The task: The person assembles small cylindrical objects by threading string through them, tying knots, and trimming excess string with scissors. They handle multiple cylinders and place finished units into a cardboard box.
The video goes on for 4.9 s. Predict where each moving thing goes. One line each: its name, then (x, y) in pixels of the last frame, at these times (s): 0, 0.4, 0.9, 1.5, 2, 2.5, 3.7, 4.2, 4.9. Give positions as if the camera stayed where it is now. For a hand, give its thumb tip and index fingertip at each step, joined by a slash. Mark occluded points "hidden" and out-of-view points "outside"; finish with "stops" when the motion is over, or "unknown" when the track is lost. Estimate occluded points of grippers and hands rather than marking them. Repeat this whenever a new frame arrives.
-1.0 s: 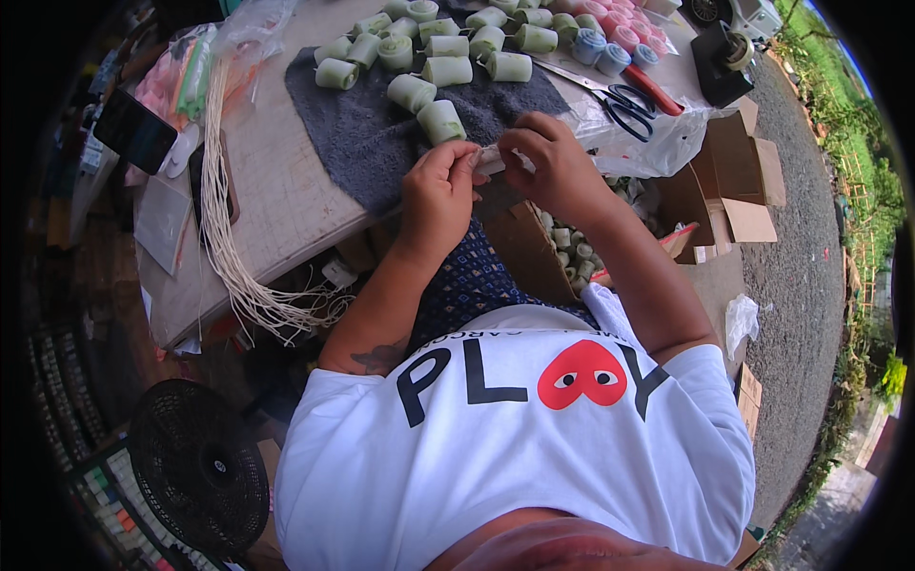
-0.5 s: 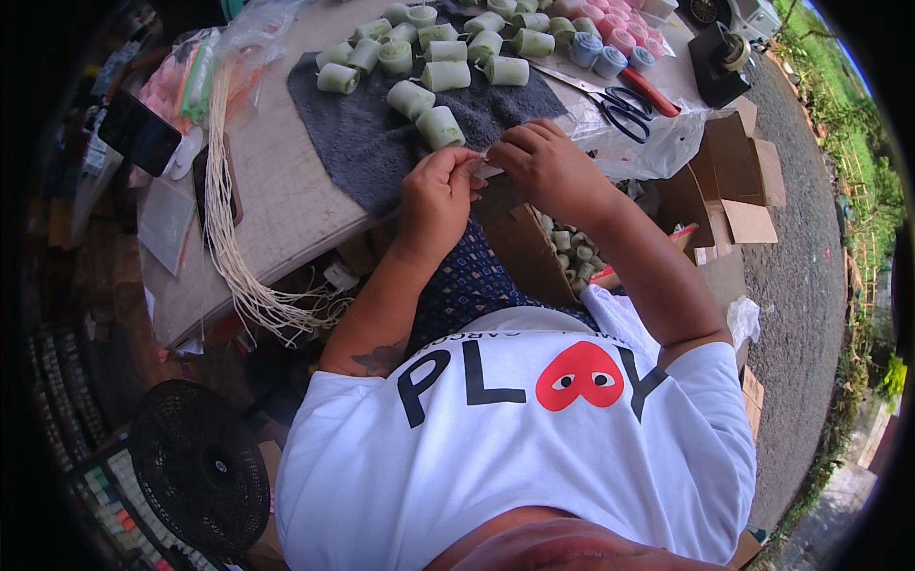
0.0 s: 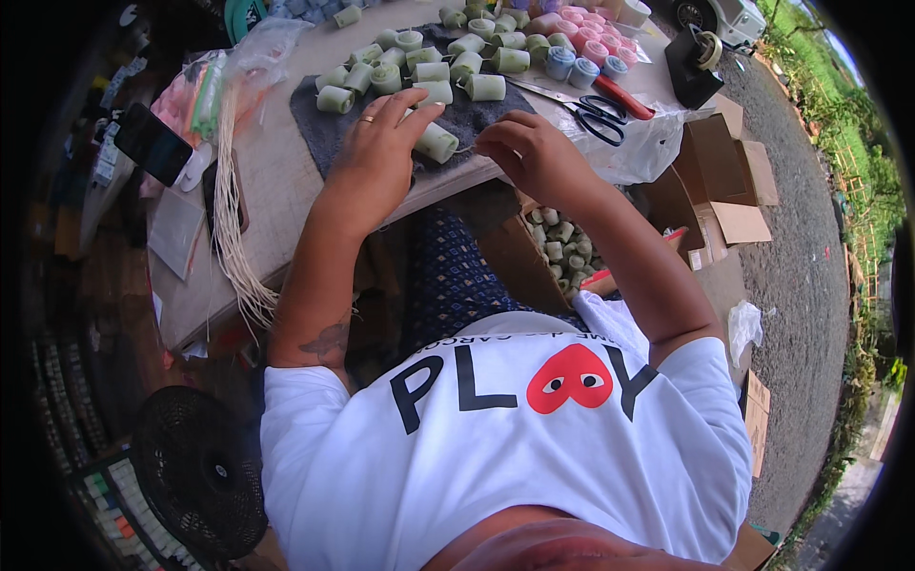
dark-handled scissors: (579, 107) (570, 101) (578, 114) (534, 42) (502, 20) (494, 14) (580, 115) (581, 91) (613, 119)
pale green cylindrical candle: (436, 141) (424, 72) (420, 63) (455, 96) (441, 88) (422, 89) (294, 54) (351, 12) (323, 37)
left hand: (409, 143)/(437, 110) (434, 99)/(421, 57) (447, 76)/(415, 42) (480, 108)/(451, 73) (474, 101)/(439, 65) (443, 90)/(418, 70) (314, 58)/(287, 62) (349, 10)/outside (224, 392)/(180, 348)
right hand: (486, 153)/(482, 146) (579, 110)/(572, 93) (608, 134)/(608, 129) (504, 108)/(503, 66) (491, 102)/(492, 46) (489, 96)/(485, 64) (599, 148)/(603, 137) (597, 130)/(600, 113) (626, 260)/(635, 241)

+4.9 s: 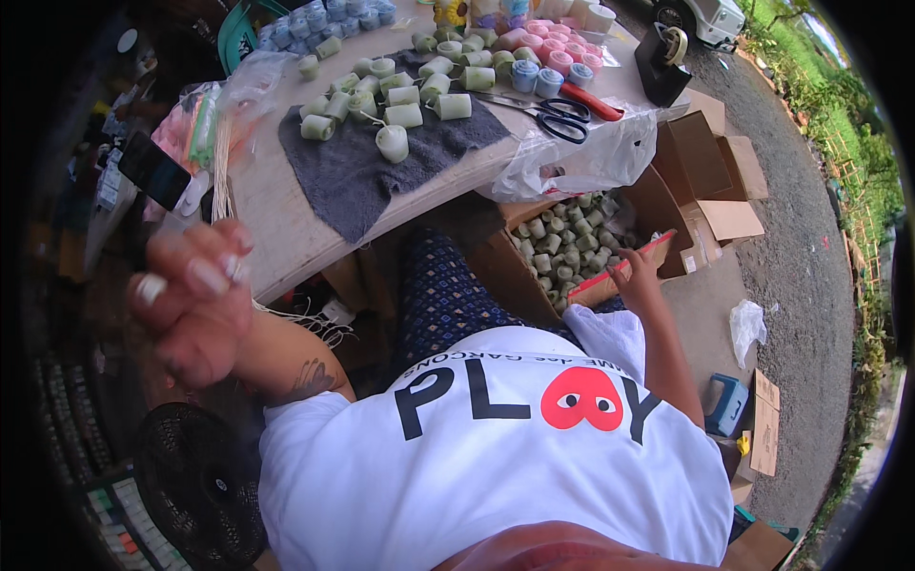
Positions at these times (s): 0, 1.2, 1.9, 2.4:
dark-handled scissors: (543, 111) (598, 270) (634, 278) (544, 112)
pale green cylindrical candle: (392, 143) (522, 231) (508, 201) (351, 129)
left hand: (206, 359)/(173, 312) (534, 240)/(536, 221) (519, 213)/(516, 187) (363, 137)/(340, 114)
right hand: (614, 266)/(622, 247) (570, 292)/(577, 274) (585, 290)/(597, 277) (516, 122)/(531, 93)

